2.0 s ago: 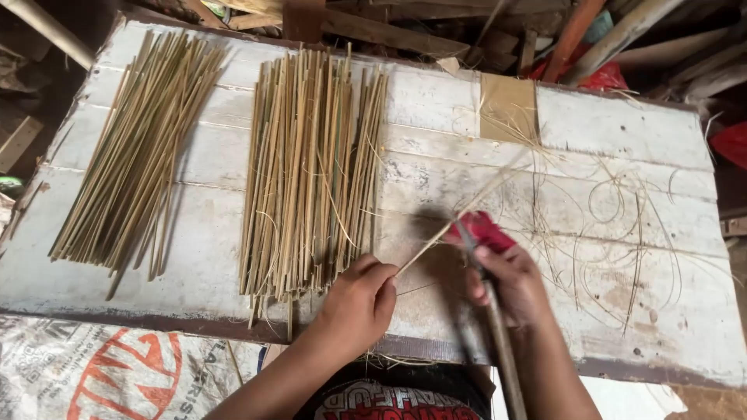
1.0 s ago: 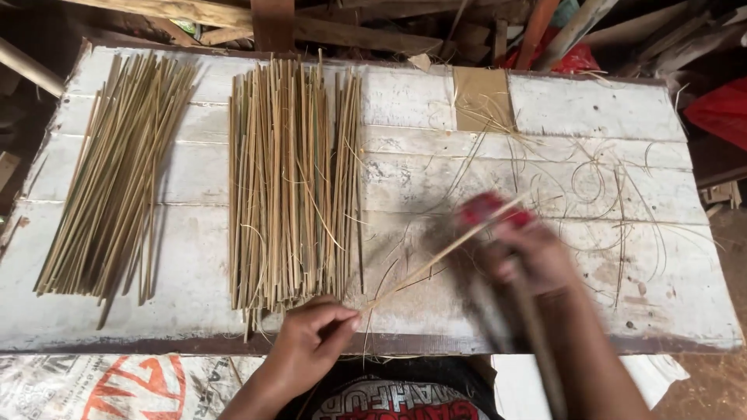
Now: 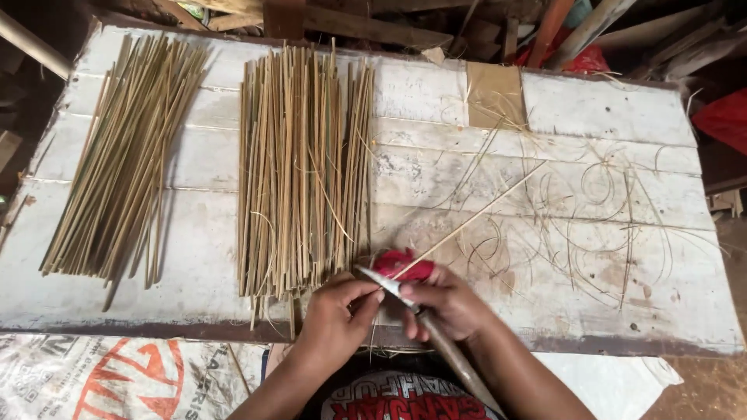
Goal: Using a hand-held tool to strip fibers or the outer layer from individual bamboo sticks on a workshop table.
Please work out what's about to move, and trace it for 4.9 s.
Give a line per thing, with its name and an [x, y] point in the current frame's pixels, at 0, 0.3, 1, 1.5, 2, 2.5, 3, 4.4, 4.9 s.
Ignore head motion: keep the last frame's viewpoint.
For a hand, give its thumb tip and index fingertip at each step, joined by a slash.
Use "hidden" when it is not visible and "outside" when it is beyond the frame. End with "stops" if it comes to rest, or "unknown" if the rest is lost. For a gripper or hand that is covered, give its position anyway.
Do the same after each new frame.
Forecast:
long-handled knife: [438, 338] [570, 274] [491, 318] [519, 286] [520, 286] [602, 252] [524, 283] [431, 324] [417, 328]
red cloth: [404, 266] [566, 168] [459, 216] [500, 189] [496, 200] [621, 152] [496, 193] [395, 249] [384, 260]
thin bamboo stick: [460, 229] [437, 254] [442, 236] [433, 236] [435, 251] [417, 251] [436, 245] [406, 251] [372, 270]
left hand: [376, 299]/[383, 291] [347, 321]/[352, 316] [360, 308]/[362, 306] [348, 304]/[350, 303] [351, 322]/[357, 302] [332, 328]/[337, 326] [355, 314]/[360, 308] [361, 274]/[362, 274] [364, 270]/[361, 265]
right hand: [400, 296]/[382, 284] [567, 183]/[552, 159] [457, 243]/[448, 208] [494, 234]/[486, 171] [496, 213]/[477, 195] [621, 167]/[600, 139] [498, 208]/[474, 186] [394, 277]/[377, 259] [381, 288]/[367, 278]

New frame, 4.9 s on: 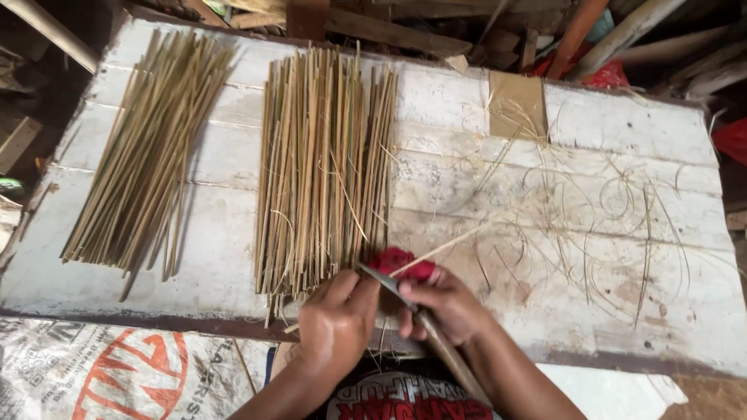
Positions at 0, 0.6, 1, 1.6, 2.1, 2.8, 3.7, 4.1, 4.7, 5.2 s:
long-handled knife: [434, 335] [471, 321] [501, 316] [515, 328] [532, 322] [523, 324] [480, 346] [576, 283] [466, 334] [444, 337]
red cloth: [403, 265] [449, 240] [477, 218] [497, 230] [530, 245] [520, 240] [443, 250] [577, 175] [427, 252] [412, 275]
thin bamboo stick: [392, 274] [366, 312] [369, 310] [375, 321] [245, 180] [423, 255] [442, 258] [467, 245] [447, 239] [445, 249]
left hand: [384, 274]/[380, 269] [386, 299]/[390, 297] [381, 303]/[386, 304] [396, 314]/[392, 326] [273, 209]/[289, 191] [254, 308]/[244, 265] [388, 307]/[394, 306] [379, 319]/[384, 319] [384, 310]/[395, 294] [389, 313]/[401, 310]
right hand: [399, 293]/[385, 282] [445, 266]/[433, 254] [482, 241]/[457, 220] [491, 247]/[475, 222] [536, 270]/[513, 239] [517, 260]/[498, 249] [465, 254]/[452, 242] [568, 198]/[545, 169] [442, 225]/[431, 221] [423, 283]/[413, 250]

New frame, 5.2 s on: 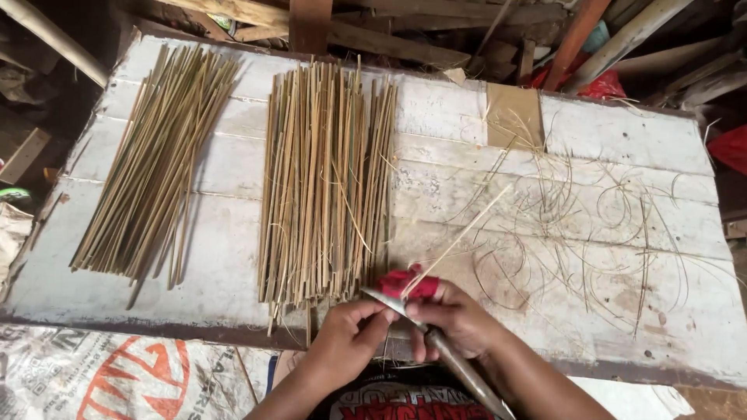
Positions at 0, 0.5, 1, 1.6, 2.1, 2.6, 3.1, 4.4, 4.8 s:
long-handled knife: [441, 346] [451, 341] [451, 327] [553, 302] [540, 306] [528, 301] [488, 320] [409, 241] [517, 282]
red cloth: [410, 285] [416, 280] [423, 263] [535, 199] [515, 208] [506, 212] [459, 234] [353, 138] [508, 214]
thin bamboo stick: [441, 259] [442, 261] [435, 249] [435, 262] [432, 271] [398, 281] [379, 284] hidden [206, 196]
left hand: [387, 322]/[399, 320] [385, 321]/[392, 321] [374, 310]/[387, 306] [361, 313]/[365, 308] [362, 318]/[367, 315] [363, 308]/[365, 306] [345, 300]/[350, 310] [189, 198]/[148, 174] [353, 211]/[335, 229]
right hand: [420, 293]/[410, 260] [418, 293]/[399, 277] [428, 284]/[407, 260] [517, 222]/[506, 201] [512, 224]/[498, 207] [501, 227]/[482, 207] [459, 254]/[446, 232] [349, 165]/[340, 144] [514, 230]/[497, 210]

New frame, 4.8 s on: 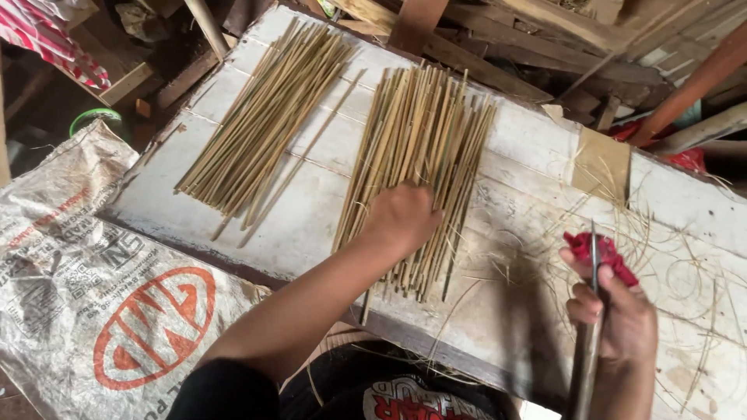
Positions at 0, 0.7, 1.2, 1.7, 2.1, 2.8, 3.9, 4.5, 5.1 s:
long-handled knife: [592, 324] [579, 344] [585, 369] [545, 374] [629, 375] [675, 368] [545, 377] [500, 374] [531, 366]
red cloth: [600, 255] [583, 288] [595, 288] [533, 288] [637, 277] [708, 271] [521, 285] [481, 308] [512, 293]
thin bamboo stick: hidden hidden [521, 300] [500, 302] [543, 303] [534, 286] [535, 284] [526, 290] [497, 299]
left hand: [444, 211]/[420, 224] [407, 199]/[407, 207] [458, 323]/[458, 314] [452, 313]/[454, 311] [460, 327]/[461, 322] [441, 324]/[439, 336] [454, 333]/[467, 327] [461, 330]/[466, 338] [456, 314]/[461, 316]
right hand: [604, 273]/[587, 249] [581, 310]/[566, 282] [588, 304]/[565, 273] [527, 306]/[512, 293] [634, 292]/[611, 269] [674, 297]/[667, 263] [547, 306]/[543, 275] [493, 325]/[479, 298] [512, 310]/[496, 288]

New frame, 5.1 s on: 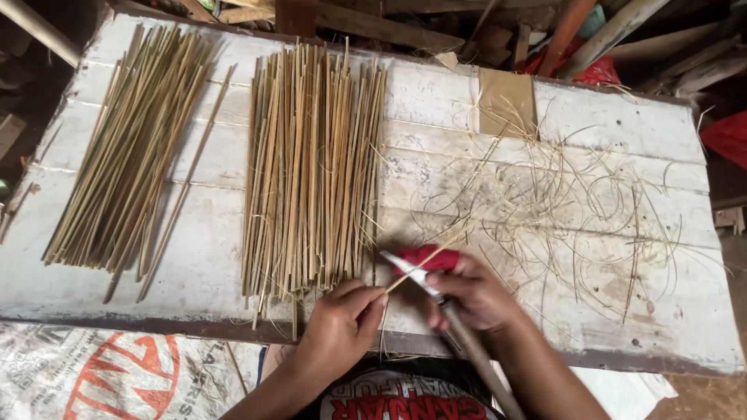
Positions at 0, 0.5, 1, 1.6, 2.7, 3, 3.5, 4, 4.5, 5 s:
long-handled knife: [458, 327] [471, 322] [483, 315] [441, 340] [524, 315] [486, 311] [476, 334] [472, 344] [446, 338] [524, 291]
red cloth: [427, 259] [440, 246] [450, 231] [409, 271] [518, 246] [468, 231] [454, 239] [435, 249] [412, 272] [500, 192]
thin bamboo stick: [416, 270] [413, 265] [378, 276] [366, 302] [305, 191] [358, 267] [371, 294] [405, 279] [417, 272] [402, 283]
left hand: [378, 297]/[384, 297] [379, 290]/[384, 284] [359, 286]/[363, 283] [377, 296]/[382, 299] [337, 230]/[350, 226] [352, 277]/[367, 272] [377, 287]/[385, 287] [379, 305]/[384, 304] [373, 310]/[381, 308] [366, 315]/[368, 324]
right hand: [430, 276]/[412, 259] [443, 267]/[425, 247] [446, 257]/[436, 238] [421, 282]/[403, 254] [537, 268]/[502, 237] [481, 254]/[457, 225] [452, 271]/[436, 240] [458, 275]/[448, 228] [414, 289]/[399, 275] [487, 219]/[471, 193]

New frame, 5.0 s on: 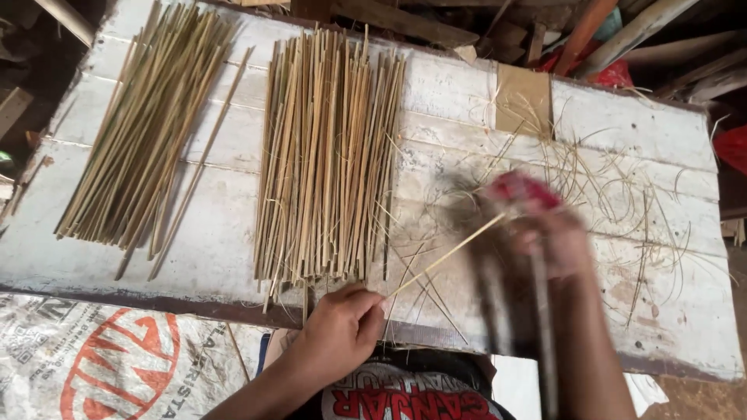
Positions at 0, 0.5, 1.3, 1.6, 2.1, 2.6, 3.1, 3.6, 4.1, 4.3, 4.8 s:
long-handled knife: [540, 292] [548, 270] [494, 304] [477, 301] [469, 277] [354, 182] [406, 184] [505, 287] [513, 303] [514, 303] [511, 309]
red cloth: [522, 192] [544, 174] [474, 228] [453, 230] [445, 202] [270, 71] [350, 65] [496, 226] [502, 249] stops
thin bamboo stick: [418, 276] [414, 268] [387, 284] [362, 302] [326, 292] [190, 163] hidden hidden hidden hidden hidden
thin bamboo stick: hidden hidden hidden hidden hidden hidden hidden hidden hidden [330, 163] [313, 185]
left hand: [380, 305]/[381, 315] [385, 302]/[400, 288] [369, 310]/[382, 294] [370, 300]/[380, 293] [335, 280]/[341, 282] [197, 119]/[200, 129] [215, 97]/[152, 40] [345, 181]/[346, 162] [353, 176]/[339, 183] [347, 173]/[331, 168] [320, 200]/[317, 200]
right hand: [507, 218]/[491, 191] [521, 205]/[508, 177] [466, 252]/[445, 235] [448, 252]/[425, 225] [445, 219]/[423, 197] [269, 87]/[267, 83] [344, 84]/[331, 75] [495, 242]/[475, 215] [505, 265]/[484, 242] [507, 268]/[488, 253] [502, 272]/[484, 240]

